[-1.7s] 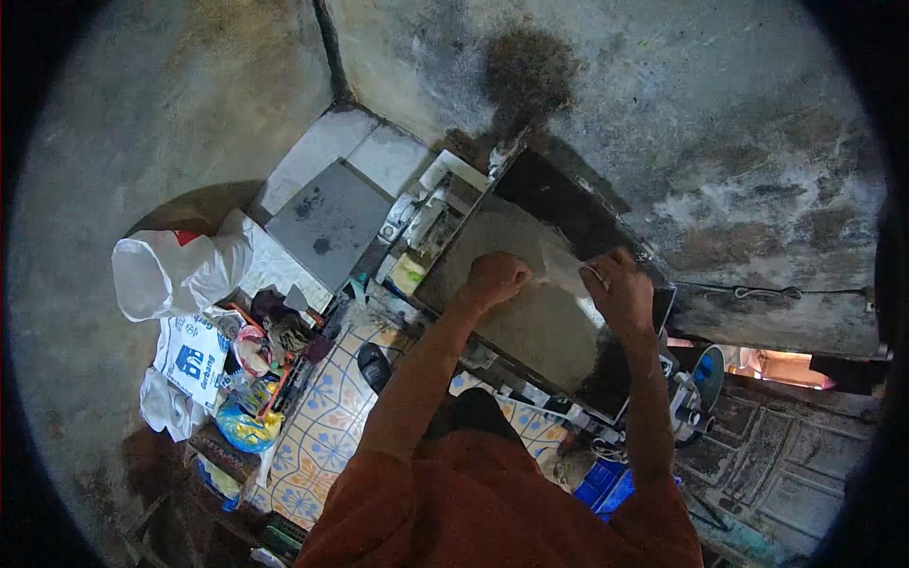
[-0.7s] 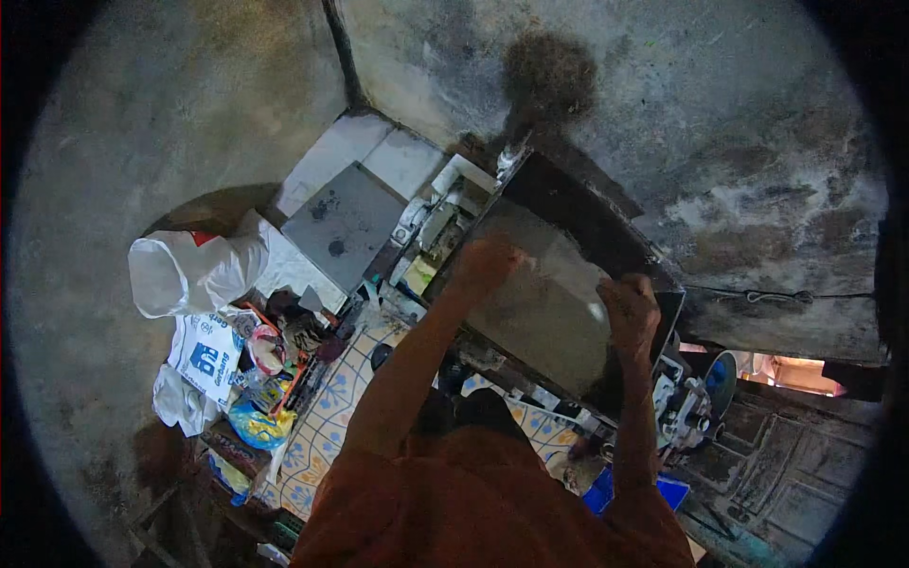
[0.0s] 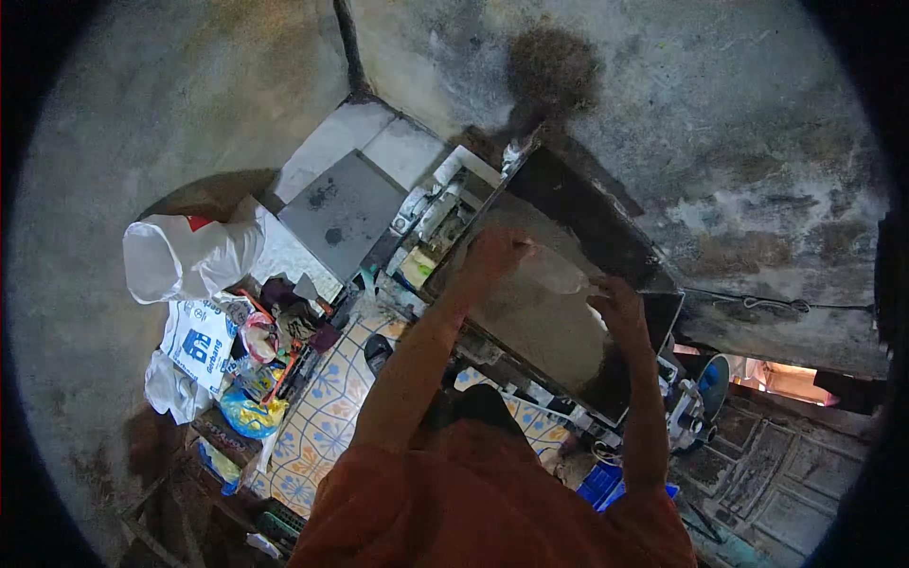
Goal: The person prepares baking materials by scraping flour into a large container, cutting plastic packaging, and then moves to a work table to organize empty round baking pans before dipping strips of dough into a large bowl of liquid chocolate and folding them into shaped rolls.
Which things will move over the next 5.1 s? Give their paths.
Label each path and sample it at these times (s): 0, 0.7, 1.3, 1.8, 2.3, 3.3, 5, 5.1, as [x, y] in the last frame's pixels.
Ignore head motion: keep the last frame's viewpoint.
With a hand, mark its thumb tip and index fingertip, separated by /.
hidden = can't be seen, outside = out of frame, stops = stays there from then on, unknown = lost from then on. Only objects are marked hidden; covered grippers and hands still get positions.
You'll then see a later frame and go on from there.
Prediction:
empty clear plastic bag: [558, 273] [566, 278] [567, 286] [596, 304] [588, 281] [602, 306] [612, 317] [610, 316]
left hand: [532, 249]/[531, 246] [537, 263]/[527, 265] [530, 261]/[529, 254] [514, 275]/[518, 261] [538, 270]/[535, 253] [514, 259]/[498, 252] [525, 270]/[515, 271] [523, 274]/[507, 279]
right hand: [593, 300]/[597, 283] [584, 297]/[594, 271] [598, 304]/[604, 300] [619, 324]/[625, 323] [609, 308]/[606, 313] [615, 339]/[617, 331] [626, 353]/[627, 346] [623, 351]/[622, 341]

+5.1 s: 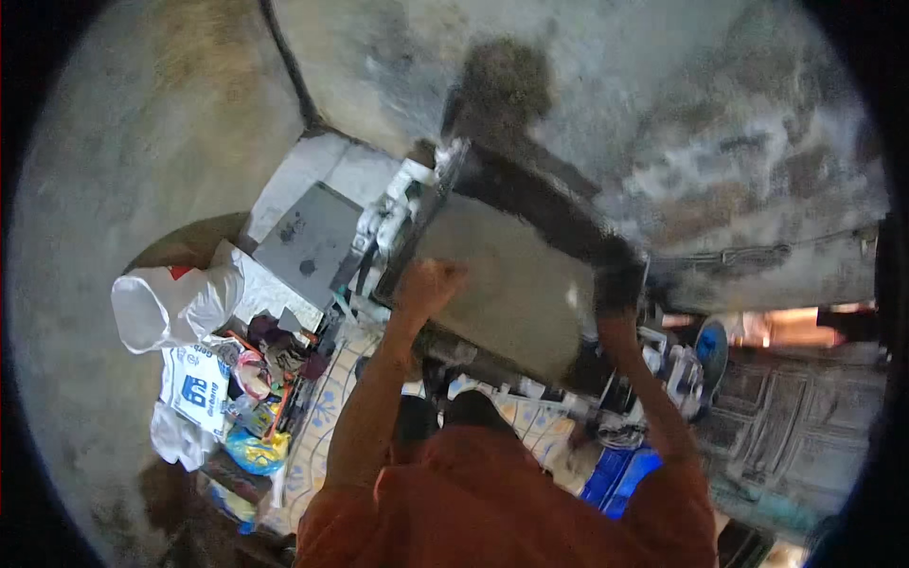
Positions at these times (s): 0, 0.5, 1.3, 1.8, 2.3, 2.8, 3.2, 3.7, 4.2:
empty clear plastic bag: [577, 293] [548, 276] [593, 306] [560, 285] [304, 401] [236, 503] [231, 487] [245, 484] hidden
left hand: [469, 265]/[457, 274] [469, 242]/[483, 235] [445, 269]/[435, 268] [321, 397]/[322, 393] [326, 513]/[326, 508] [292, 535]/[294, 532] [250, 517]/[243, 521] [249, 508]/[245, 508] [254, 520]/[256, 520]
right hand: [596, 325]/[594, 315] [579, 288]/[580, 281] [606, 325]/[604, 314] [596, 286]/[596, 285] [328, 403]/[329, 392] [237, 496]/[238, 493] [244, 495]/[242, 491] [251, 485]/[247, 482] [271, 492]/[260, 479]

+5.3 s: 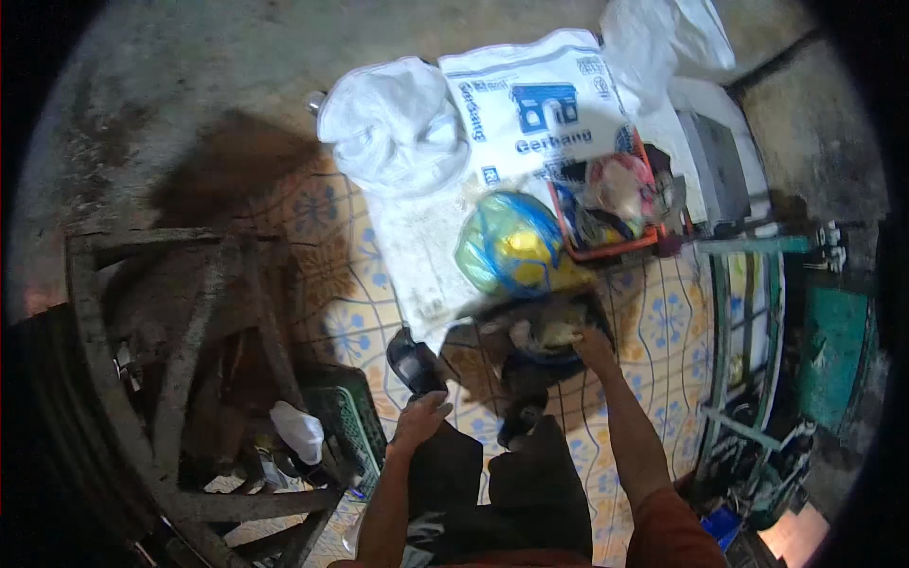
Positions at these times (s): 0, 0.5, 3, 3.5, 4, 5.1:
cardboard box with blue and yellow bags: [544, 338] [487, 250] hidden hidden hidden [530, 341]
white woven sack with blue stripe: [393, 128] [382, 122] [364, 162] [362, 171] [393, 168] [389, 199]
left hand: [447, 404]/[438, 392] [357, 158]/[358, 156] [286, 135]/[289, 145] [280, 146]/[284, 159] [298, 132]/[299, 155] [320, 154]/[309, 166]
right hand: [568, 338]/[570, 326] [398, 138]/[418, 105] unknown

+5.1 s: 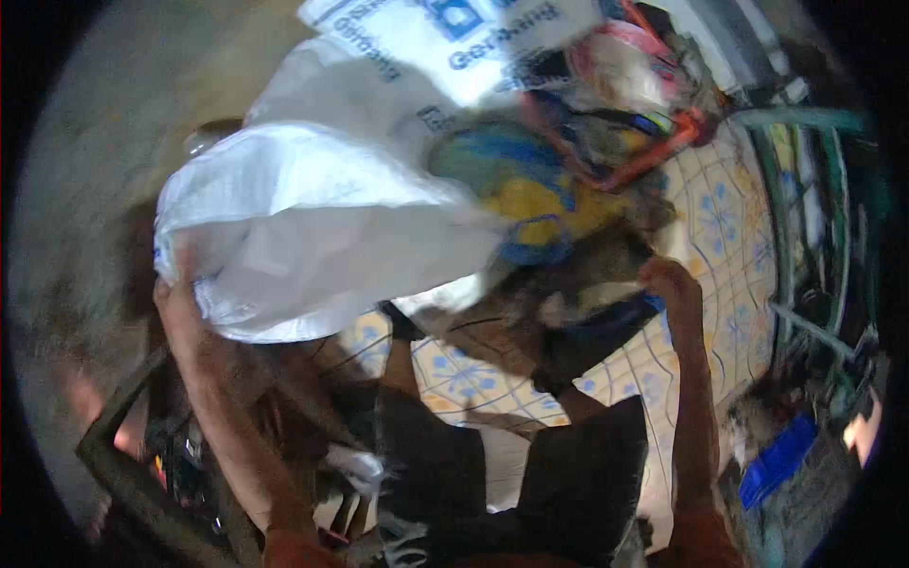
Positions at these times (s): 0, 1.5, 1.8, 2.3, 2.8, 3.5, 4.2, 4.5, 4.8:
white woven sack with blue stripe: [320, 213] [214, 226] [221, 227] [223, 229] [176, 222] [175, 133] [328, 83] [313, 125] [313, 125]
clear packets of pale baking ingredient: hidden hidden hidden hidden hidden [628, 527] [593, 473] [589, 470] [609, 520]
left hand: [178, 248]/[190, 254] [118, 290]/[128, 288] [125, 294]/[135, 293] [126, 302]/[138, 301] [72, 264]/[92, 264] unknown
right hand: [653, 276]/[647, 263] [432, 231]/[443, 213] [446, 235]/[456, 213] [456, 238]/[464, 210] [389, 200]/[391, 144] outside [576, 534]/[625, 511] [568, 536]/[611, 513] [578, 564]/[620, 545]

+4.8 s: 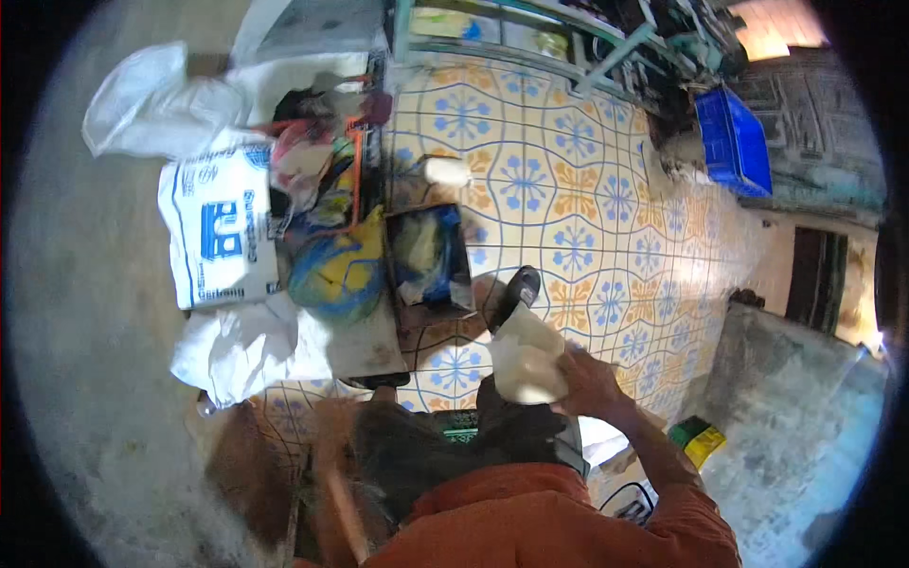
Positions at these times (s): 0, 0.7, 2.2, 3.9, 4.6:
clear packets of pale baking ingredient: [528, 361] [730, 281] [670, 165] hidden hidden
left hand: [349, 393]/[343, 390] [691, 314]/[697, 285] [667, 181]/[656, 178] outside outside/[326, 540]
right hand: [556, 403]/[564, 366] [737, 320]/[738, 292] [652, 197]/[649, 199] outside/[450, 558] outside/[334, 563]

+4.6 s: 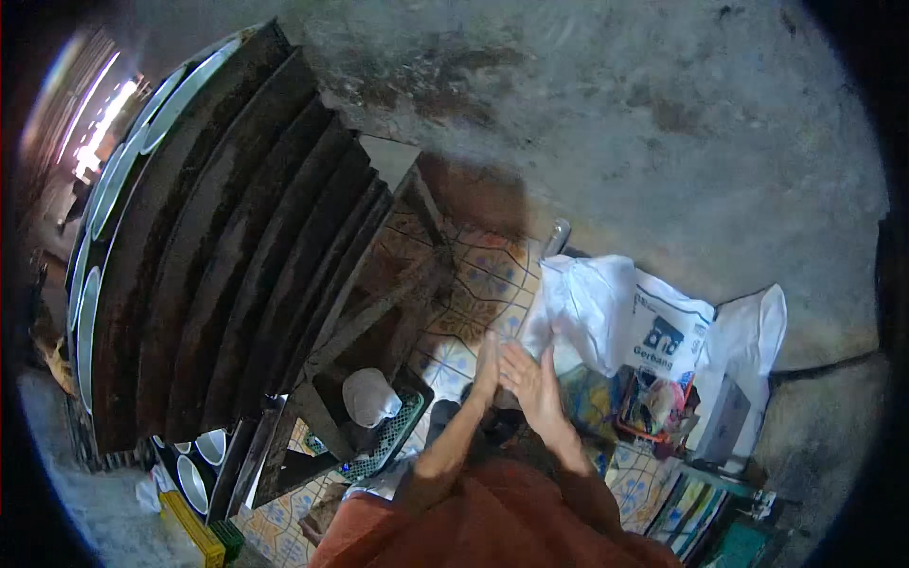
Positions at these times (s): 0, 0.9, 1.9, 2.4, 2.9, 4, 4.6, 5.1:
left hand: [505, 340]/[518, 336] [433, 225]/[439, 238] [186, 93]/[169, 169] [142, 146]/[147, 228] [259, 29]/[222, 48] [279, 80]/[264, 104] [249, 88]/[239, 107] [215, 107]/[213, 124]
right hand: [554, 350]/[514, 342] [353, 25]/[324, 31] [174, 97]/[188, 112] [188, 71]/[159, 119] [273, 28]/[270, 30] [262, 80]/[257, 107] [244, 71]/[234, 99] [217, 101]/[214, 121]

